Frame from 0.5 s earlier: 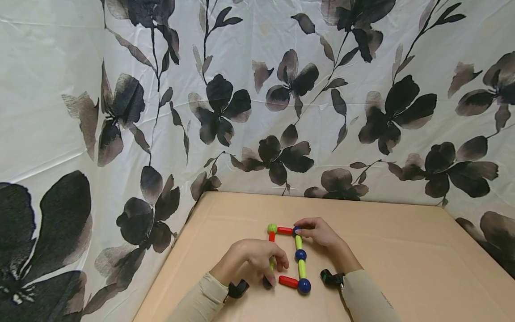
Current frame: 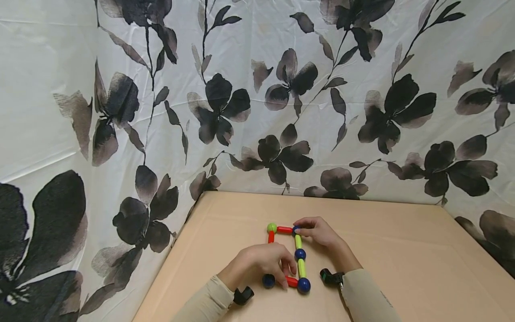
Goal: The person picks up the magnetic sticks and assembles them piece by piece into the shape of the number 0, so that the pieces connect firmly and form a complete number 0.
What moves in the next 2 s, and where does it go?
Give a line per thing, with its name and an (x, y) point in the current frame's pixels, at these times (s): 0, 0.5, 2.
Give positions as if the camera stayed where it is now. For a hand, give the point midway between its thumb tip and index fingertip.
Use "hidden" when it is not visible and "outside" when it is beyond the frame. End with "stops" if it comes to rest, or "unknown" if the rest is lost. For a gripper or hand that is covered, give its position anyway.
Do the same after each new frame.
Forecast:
left hand: (289, 284) (284, 284) (276, 228)
right hand: (294, 229) (294, 230) (292, 241)

